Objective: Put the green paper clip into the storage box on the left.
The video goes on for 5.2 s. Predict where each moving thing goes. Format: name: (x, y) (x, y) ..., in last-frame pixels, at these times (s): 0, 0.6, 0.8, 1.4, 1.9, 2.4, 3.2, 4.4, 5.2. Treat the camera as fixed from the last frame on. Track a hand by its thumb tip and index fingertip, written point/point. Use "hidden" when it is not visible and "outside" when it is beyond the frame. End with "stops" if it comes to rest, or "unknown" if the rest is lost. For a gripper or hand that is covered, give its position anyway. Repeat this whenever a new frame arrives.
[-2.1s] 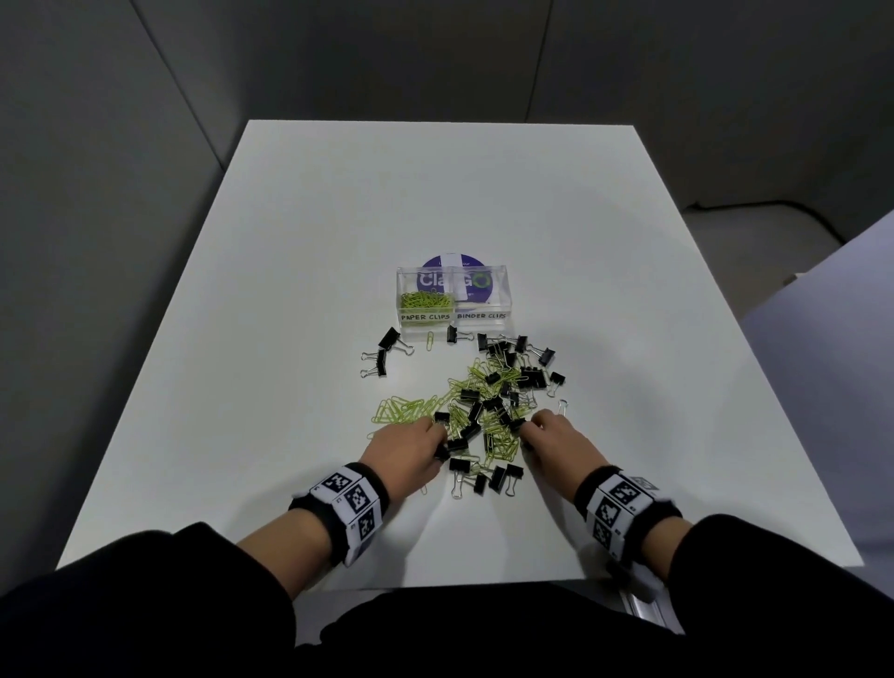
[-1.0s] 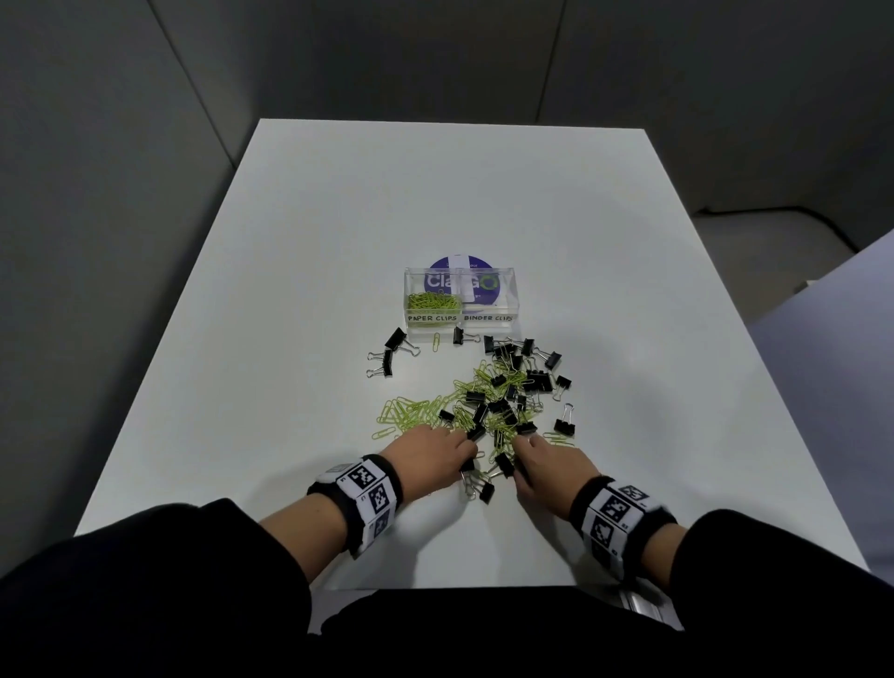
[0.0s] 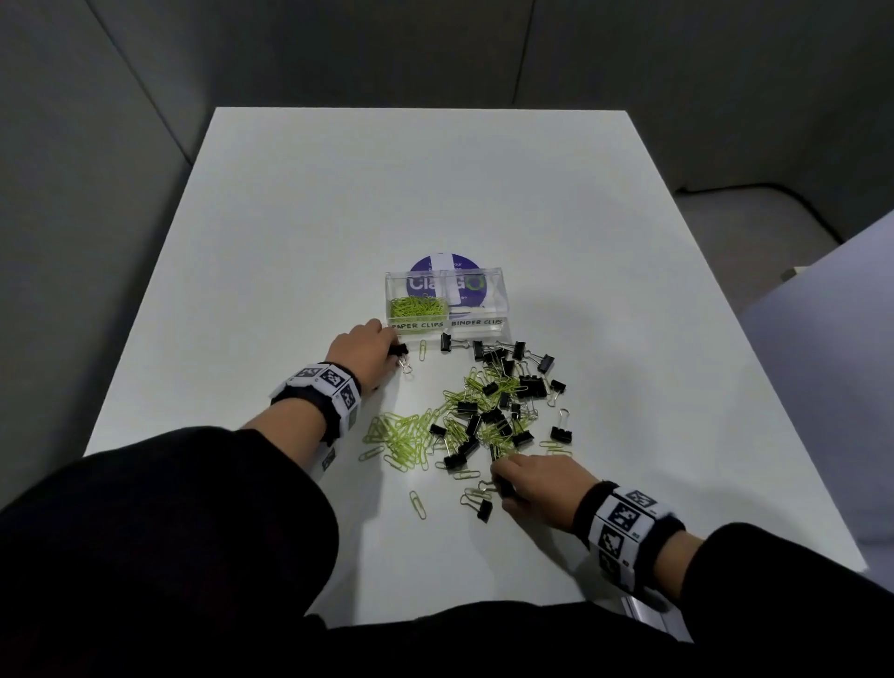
bunch of green paper clips: hidden hidden hidden hidden hidden hidden hidden (428, 419) (422, 369)
black binder clip: (503, 486) (551, 392) (566, 364) hidden hidden hidden hidden hidden hidden
left hand: (397, 352)/(392, 338) (426, 374)/(433, 342) (425, 403)/(429, 381) (425, 364)/(434, 337) (396, 413)/(399, 381) (394, 464)/(419, 434) (437, 438)/(446, 400) (418, 419)/(430, 411) (414, 368)/(418, 360)
right hand: (500, 492)/(496, 471) (528, 407)/(531, 415) (571, 356)/(571, 365) (523, 373)/(510, 348) (494, 340)/(498, 341) (483, 346)/(483, 350) (483, 406)/(480, 388) (471, 415)/(469, 409) (456, 323)/(447, 319)

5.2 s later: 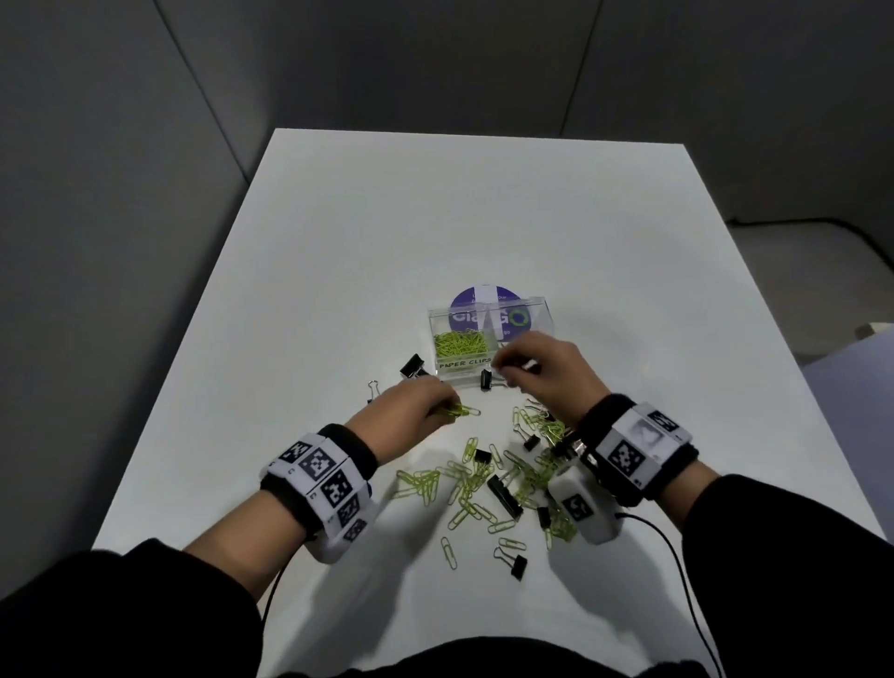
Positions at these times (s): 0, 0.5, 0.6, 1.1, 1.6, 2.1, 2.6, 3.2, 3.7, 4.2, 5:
bunch of green paper clips: (462, 411) (434, 320) (453, 315) hidden hidden hidden hidden hidden hidden hidden hidden
bunch of green paper clips: hidden hidden hidden hidden hidden (437, 480) (459, 477) (453, 480) (456, 486) (448, 478) (459, 310)
small black binder clip: (482, 456) (482, 456) (482, 456) (482, 456) (492, 446) (502, 437) hidden hidden hidden hidden hidden
left hand: (455, 410)/(459, 401) (432, 318)/(433, 315) (447, 313)/(446, 310) (476, 411)/(488, 394) (447, 491)/(456, 452) (411, 471)/(421, 455) (474, 509)/(461, 440) (453, 488)/(453, 451) (444, 477)/(448, 467) (442, 475)/(445, 469) (459, 314)/(458, 312)
right hand: (502, 367)/(492, 362) (484, 324)/(466, 321) (505, 330)/(488, 328) (506, 437)/(502, 429) (499, 469)/(468, 442) (506, 444)/(498, 424) (484, 486)/(497, 460) (482, 493)/(462, 463) (518, 507)/(502, 494) (498, 462)/(487, 454) (481, 337)/(473, 320)

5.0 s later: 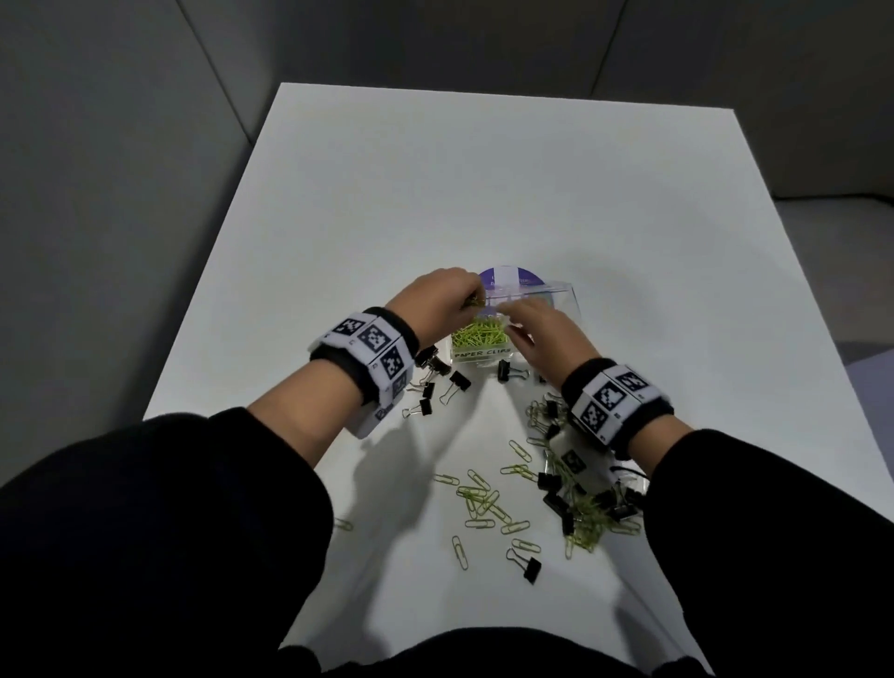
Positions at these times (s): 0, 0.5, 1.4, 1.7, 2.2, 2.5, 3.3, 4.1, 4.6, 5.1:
bunch of green paper clips: (478, 496) (478, 496) (478, 496) (478, 496) (486, 493) (484, 478) (477, 451) (449, 472) (456, 477) (459, 470)
left hand: (481, 303)/(478, 300) (471, 345)/(478, 339) (355, 514)/(351, 509) (444, 475)/(454, 462) (486, 494)/(489, 470) (480, 483)/(490, 451) (472, 454)/(473, 446) (439, 432)/(439, 441) (455, 476)/(448, 462) (448, 455)/(445, 453)
right hand: (504, 328)/(494, 308) (515, 433)/(515, 419) (514, 466)/(517, 455) (519, 460)/(514, 452) (557, 440)/(547, 443) (551, 445)/(540, 441) (530, 452)/(527, 459) (501, 458)/(498, 451) (507, 535)/(508, 500) (507, 486)/(512, 484)

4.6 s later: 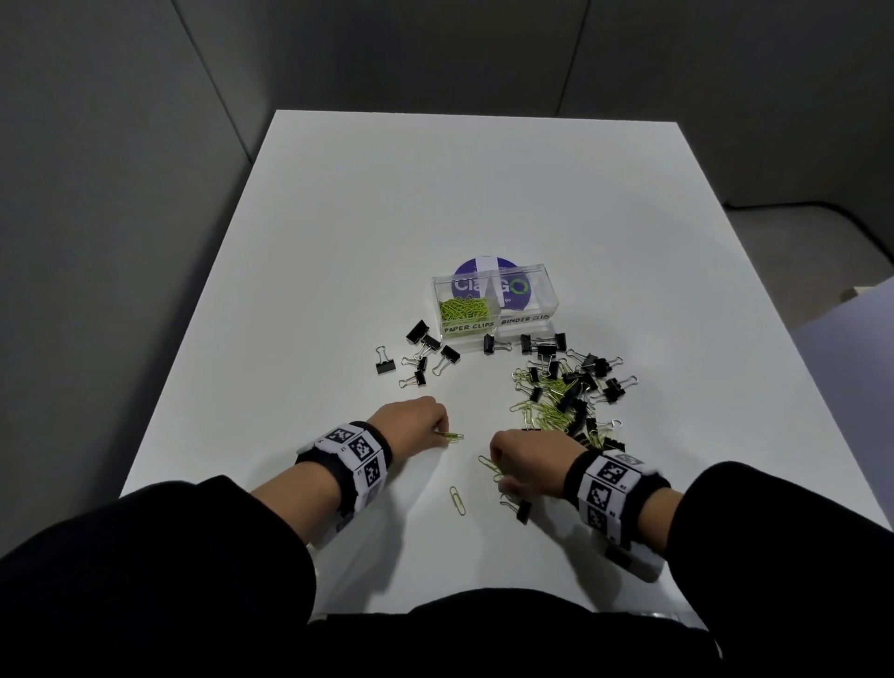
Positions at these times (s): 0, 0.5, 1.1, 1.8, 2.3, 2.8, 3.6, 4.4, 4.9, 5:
left hand: (448, 435)/(442, 425) (442, 415)/(438, 416) (439, 400)/(436, 413) (459, 400)/(437, 421) (465, 425)/(453, 418) (457, 427)/(446, 428) (441, 315)/(430, 318) (490, 424)/(500, 413) (476, 438)/(472, 437) (473, 440)/(474, 439)
right hand: (498, 482)/(497, 453) (496, 437)/(500, 437) (497, 466)/(493, 461) (502, 445)/(508, 437) (527, 412)/(517, 409) (510, 427)/(515, 429) (461, 295)/(451, 275) (531, 433)/(521, 418) (531, 444)/(527, 437) (532, 439)/(523, 429)

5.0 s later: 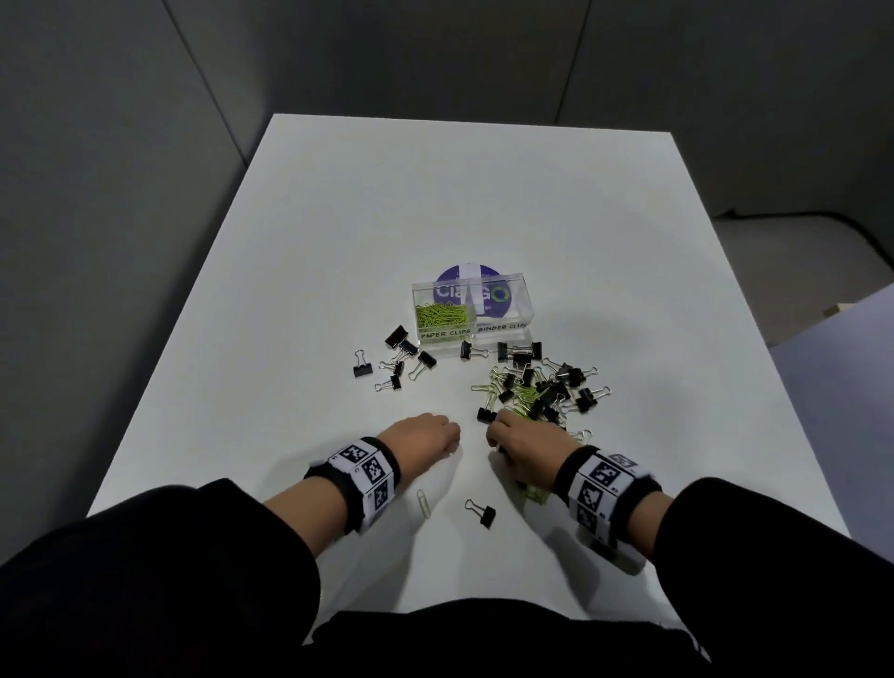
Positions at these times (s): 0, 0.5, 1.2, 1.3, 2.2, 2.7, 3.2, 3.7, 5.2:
green paper clip: (423, 503) (423, 503) (461, 450) (467, 438) hidden hidden hidden hidden hidden
black binder clip: (486, 415) (486, 415) (486, 415) (486, 415) (428, 420) (425, 419) (422, 417) stops
left hand: (443, 446)/(446, 445) (422, 477)/(429, 467) (457, 445)/(451, 443) (464, 431)/(462, 430) (434, 421)/(443, 404) (472, 458)/(467, 425) (472, 438)/(467, 415) (480, 436)/(476, 422) (473, 452)/(476, 424)
right hand: (500, 448)/(493, 437) (518, 351)/(516, 348) (557, 391)/(569, 372) (541, 395)/(550, 373) (559, 443)/(553, 417) (569, 497)/(589, 460) (541, 455)/(534, 456) (565, 444)/(563, 457) (531, 467)/(543, 460)

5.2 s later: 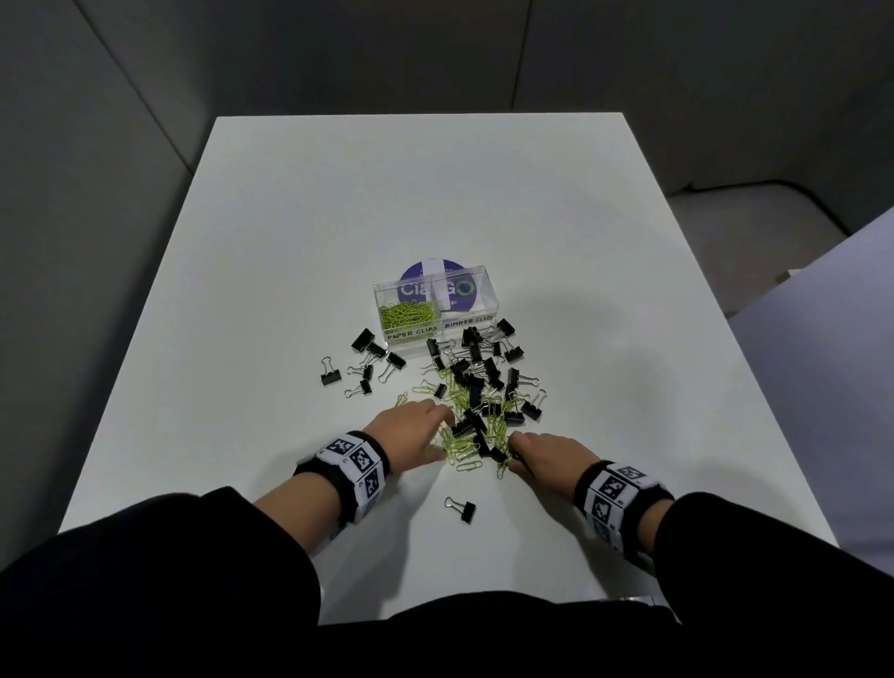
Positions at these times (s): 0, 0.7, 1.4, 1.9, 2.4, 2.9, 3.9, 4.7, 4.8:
left hand: (448, 448)/(450, 420) (416, 373)/(411, 374) (392, 293)/(392, 296) (461, 407)/(465, 390) (439, 406)/(440, 396) (472, 430)/(466, 403) (393, 371)/(388, 365) (413, 404)/(399, 389) (403, 400)/(398, 395)
right hand: (507, 457)/(519, 449) (467, 350)/(476, 360) (447, 298)/(442, 297) (492, 412)/(489, 401) (484, 416)/(485, 415) (511, 406)/(503, 400) (497, 418)/(515, 419) (515, 431)/(505, 413) (512, 426)/(504, 412)

